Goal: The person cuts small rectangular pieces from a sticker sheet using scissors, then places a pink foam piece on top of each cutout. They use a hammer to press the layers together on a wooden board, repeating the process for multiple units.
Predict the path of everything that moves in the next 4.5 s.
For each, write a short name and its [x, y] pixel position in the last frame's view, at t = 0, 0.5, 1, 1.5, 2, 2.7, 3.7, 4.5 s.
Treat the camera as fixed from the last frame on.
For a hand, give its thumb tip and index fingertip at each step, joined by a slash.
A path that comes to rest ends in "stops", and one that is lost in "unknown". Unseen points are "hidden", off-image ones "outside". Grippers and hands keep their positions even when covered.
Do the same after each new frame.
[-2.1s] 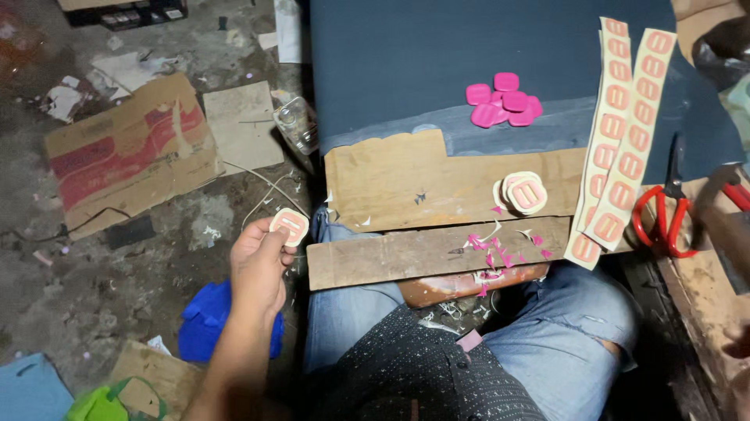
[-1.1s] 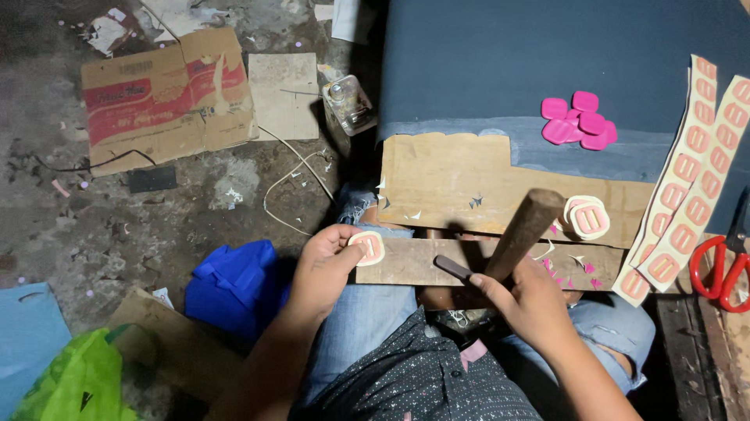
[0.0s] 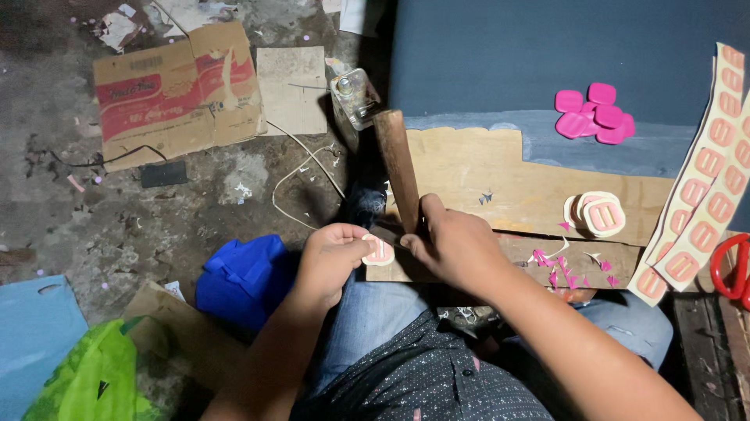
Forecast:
hammer with wooden handle: [401, 181] [399, 179] [391, 179] [390, 174] [388, 195] [377, 180] [391, 186] [394, 188]
right hand: [407, 240]/[431, 215] [403, 240]/[424, 214] [403, 239]/[421, 213] [398, 237]/[414, 210] [403, 248]/[420, 222] [400, 239]/[415, 207] [402, 246]/[421, 220] [405, 247]/[421, 222]

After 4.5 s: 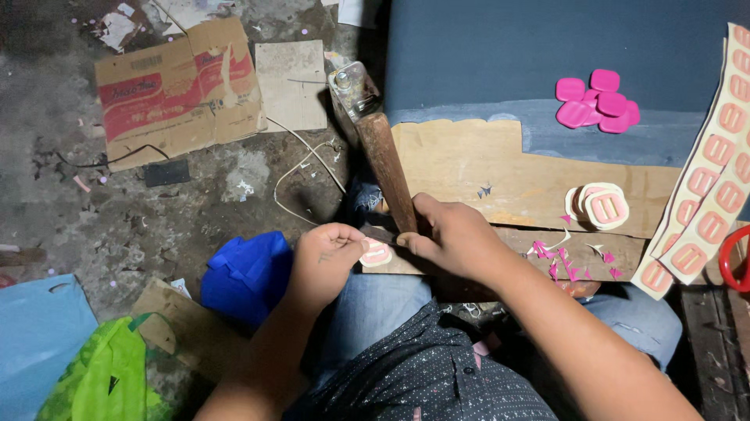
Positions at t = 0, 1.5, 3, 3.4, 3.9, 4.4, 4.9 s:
hammer with wooden handle: [391, 182] [398, 200] [371, 192] [380, 186] [385, 191] [388, 189] [400, 192]

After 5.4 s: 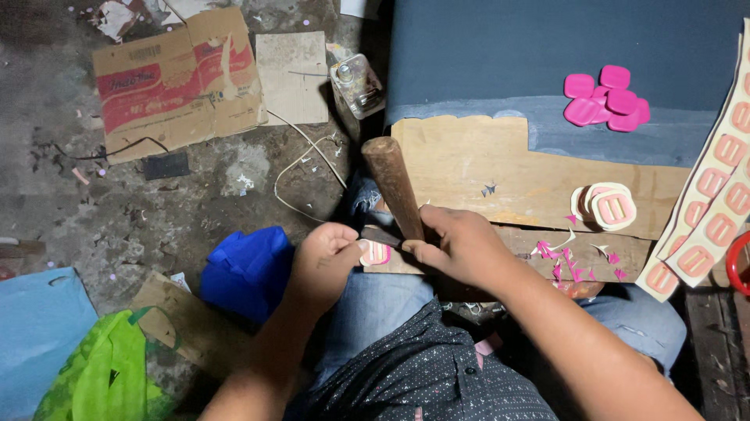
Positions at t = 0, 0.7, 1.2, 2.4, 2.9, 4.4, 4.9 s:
hammer with wooden handle: [397, 196] [379, 178] [393, 183] [388, 185] [369, 194] [391, 199] [379, 183]

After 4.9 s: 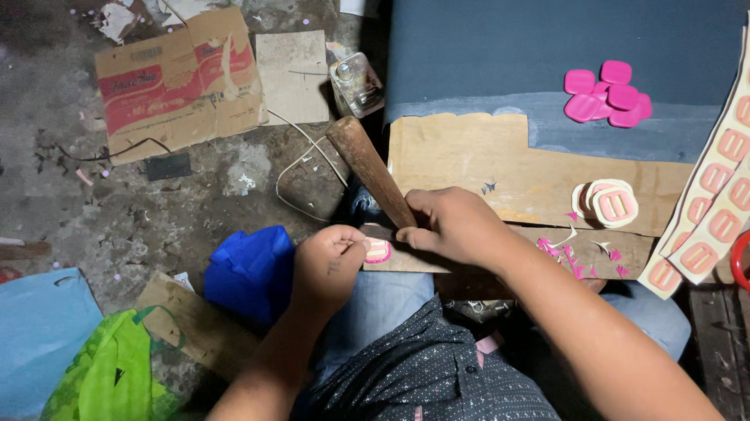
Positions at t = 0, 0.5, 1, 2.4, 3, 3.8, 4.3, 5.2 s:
hammer with wooden handle: [379, 181] [402, 189] [402, 211] [365, 170] [382, 193] [336, 185] [354, 192] [369, 181]
left hand: [365, 246]/[367, 246] [368, 249]/[369, 245] [359, 245]/[366, 241] [366, 239]/[366, 237] [367, 251]/[366, 246] [370, 246]/[371, 244] [376, 252]/[371, 244] [381, 257]/[368, 242]
right hand: [402, 240]/[414, 218] [408, 251]/[420, 229] [416, 267]/[434, 246] [395, 229]/[408, 209] [404, 247]/[420, 225] [394, 227]/[389, 205] [406, 236]/[409, 213] [406, 235]/[419, 215]

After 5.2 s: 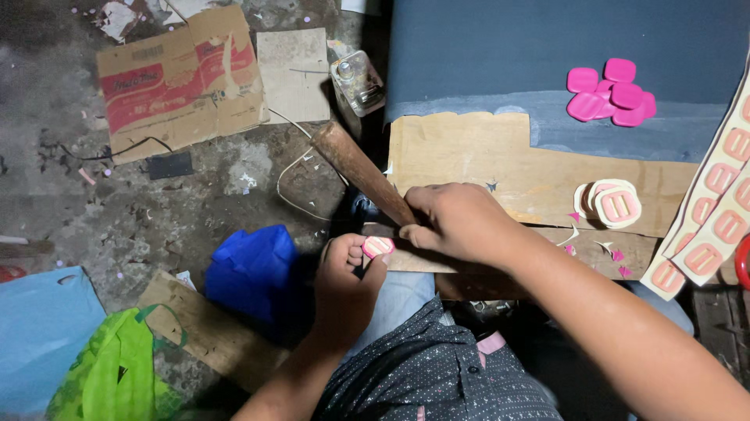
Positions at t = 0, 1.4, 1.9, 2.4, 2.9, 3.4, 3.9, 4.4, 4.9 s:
small cream and pink buckle-shaped cutout: [377, 247] [472, 258] [468, 254] stops
hammer with wooden handle: [369, 181] [579, 339] [546, 311] [529, 295] [518, 278] [541, 294] [516, 283] [546, 267] [536, 266]
left hand: [381, 257]/[369, 242] [462, 253]/[465, 245] [469, 271]/[468, 252] [467, 273]/[463, 262] [468, 276]/[463, 264] [463, 272]/[465, 258] [459, 273]/[460, 262] [459, 274]/[459, 265] [466, 265]/[464, 251]
right hand: [406, 236]/[419, 215] [590, 312]/[562, 283] [527, 309]/[522, 284] [510, 291]/[506, 273] [500, 274]/[507, 269] [530, 268]/[530, 233] [505, 291]/[509, 275] [507, 278]/[515, 269] [527, 286]/[532, 255]

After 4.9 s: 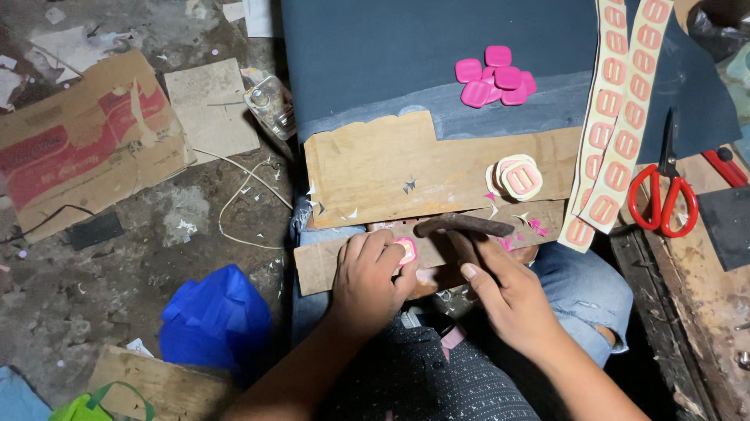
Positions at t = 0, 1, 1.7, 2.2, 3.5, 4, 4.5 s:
hammer with wooden handle: [471, 250] [459, 258] [468, 239] [444, 248] [446, 252] [463, 244] [439, 262]
left hand: [408, 265]/[402, 252] [400, 270]/[399, 259] [412, 264]/[402, 256] [398, 272]/[400, 262] [414, 269]/[401, 255] [399, 279]/[405, 265] [401, 280]/[405, 268]
right hand: [467, 271]/[465, 240] [459, 279]/[458, 245] [462, 270]/[471, 230] [446, 273]/[448, 241] [445, 274]/[446, 244] [459, 269]/[463, 229] [439, 281]/[439, 255]

